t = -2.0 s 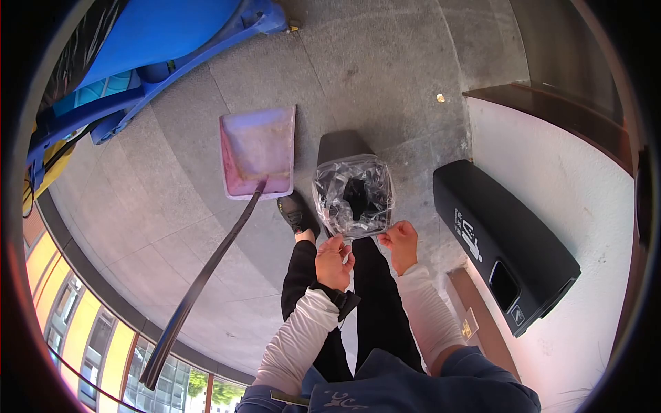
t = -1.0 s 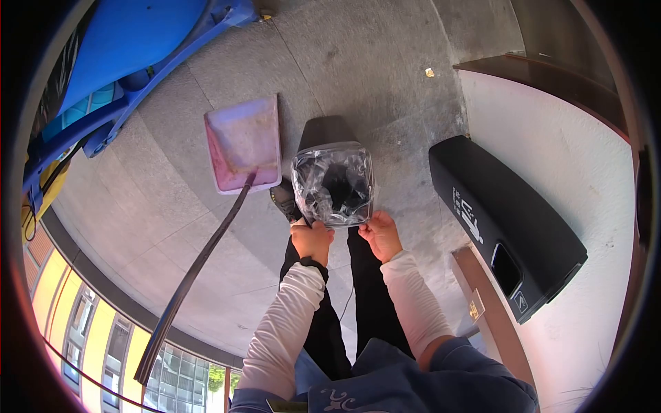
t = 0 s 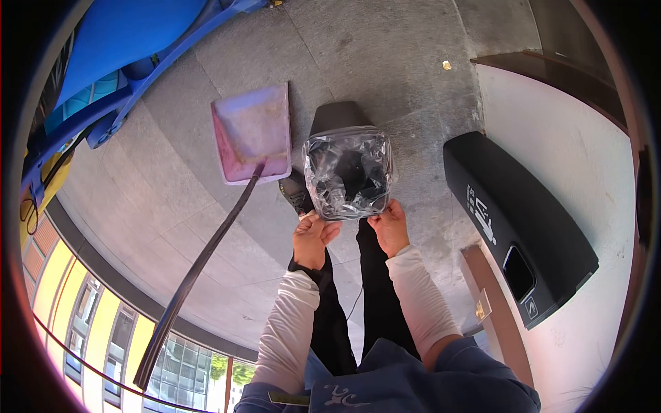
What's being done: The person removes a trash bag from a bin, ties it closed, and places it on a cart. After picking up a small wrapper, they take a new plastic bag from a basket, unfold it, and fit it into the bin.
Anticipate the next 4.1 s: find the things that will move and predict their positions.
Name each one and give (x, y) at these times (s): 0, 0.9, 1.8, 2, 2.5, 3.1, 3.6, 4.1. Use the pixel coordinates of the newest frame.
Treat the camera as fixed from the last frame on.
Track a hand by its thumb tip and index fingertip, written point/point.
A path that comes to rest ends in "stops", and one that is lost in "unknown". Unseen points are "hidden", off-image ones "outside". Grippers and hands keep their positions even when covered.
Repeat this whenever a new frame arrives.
left hand: (321, 219)/(324, 216) (313, 212)/(315, 204) (315, 212)/(315, 214) (318, 215)/(318, 217) (324, 218)/(324, 219) (324, 219)/(324, 218) (327, 221)/(326, 222) (327, 224)/(327, 223)
right hand: (379, 202)/(380, 203) (381, 216)/(381, 209) (343, 221)/(344, 217) (345, 221)/(346, 220) (350, 220)/(352, 216) (350, 219)/(350, 215) (350, 225)/(355, 223) (349, 224)/(356, 223)

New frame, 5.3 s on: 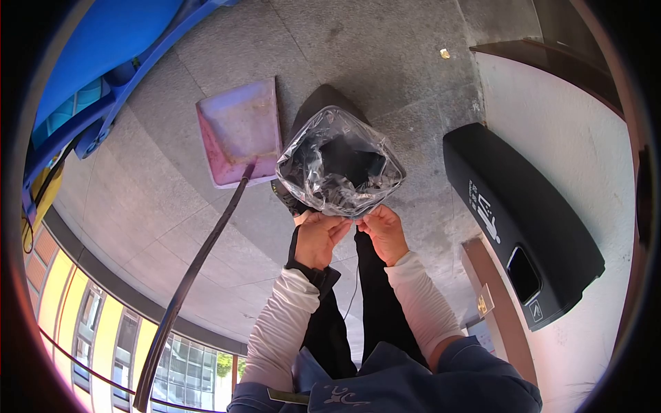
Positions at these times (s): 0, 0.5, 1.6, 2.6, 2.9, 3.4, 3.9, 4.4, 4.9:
dark gray inner bin: (339, 151) (341, 150) (337, 146) (349, 150) (354, 145) (354, 146) (348, 147) stops
clear plastic bin liner: (341, 163) (344, 162) (340, 157) (354, 164) (359, 157) (358, 157) (351, 159) stops
left hand: (337, 217)/(340, 210) (333, 219)/(333, 213) (307, 217)/(309, 210) (343, 217)/(341, 219) (344, 214)/(341, 217) (336, 207)/(337, 208) (334, 213)/(331, 217) (335, 212)/(328, 217) (340, 203)/(342, 194)
right hand: (365, 217)/(368, 217) (360, 219)/(363, 217) (360, 209)/(359, 187) (367, 219)/(368, 216) (366, 217)/(369, 215) (365, 218)/(368, 217) (363, 221)/(366, 219) (359, 219)/(361, 216) (358, 205)/(357, 200)

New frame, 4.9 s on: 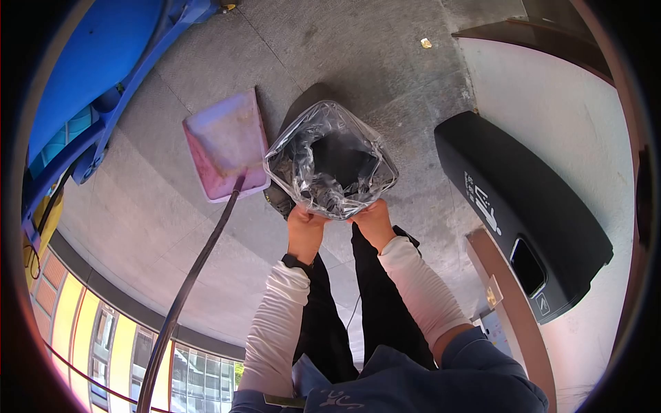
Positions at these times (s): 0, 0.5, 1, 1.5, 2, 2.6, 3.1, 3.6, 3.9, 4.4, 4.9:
dark gray inner bin: (328, 151) (326, 149) (327, 141) (325, 142) (325, 142) (329, 148) (323, 247) outside hidden (565, 389) (581, 307)
clear plastic bin liner: (330, 160) (327, 161) (330, 154) (338, 159) (359, 154) (333, 161) (311, 256) outside outside (560, 400) (581, 314)
left hand: (326, 209)/(328, 199) (325, 205)/(320, 192) (337, 212)/(337, 194) (313, 221)/(304, 202) (308, 232)/(304, 209) (312, 186)/(314, 194) (301, 306)/(303, 303) unknown
right hand: (346, 208)/(345, 203) (352, 190)/(353, 177) (351, 184)/(348, 152) (313, 152)/(319, 140) (319, 148)/(322, 140) (343, 253)/(340, 232) (425, 331)/(427, 314) outside outside (552, 408)/(558, 402) (576, 333)/(578, 327)

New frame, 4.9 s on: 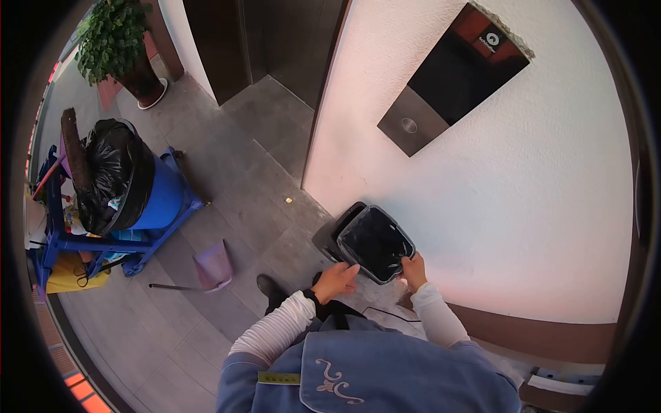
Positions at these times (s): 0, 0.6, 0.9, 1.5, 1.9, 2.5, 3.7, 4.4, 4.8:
clear plastic bin liner: (376, 244) (366, 238) stops
left hand: (356, 266)/(355, 271) (361, 254)/(360, 261) (363, 262)/(360, 271) (312, 279)/(310, 279) (339, 234)/(335, 224) (340, 233)/(339, 226) (251, 335)/(245, 328) (244, 363)/(238, 363) (192, 359)/(191, 360)
right hand: (404, 258)/(401, 253) (391, 249)/(395, 246) (386, 246)/(398, 243) (387, 236)/(390, 224) (378, 219)/(374, 209) (375, 220)/(373, 209) (371, 301)/(367, 290) (339, 290)/(337, 284) (283, 280)/(285, 273)

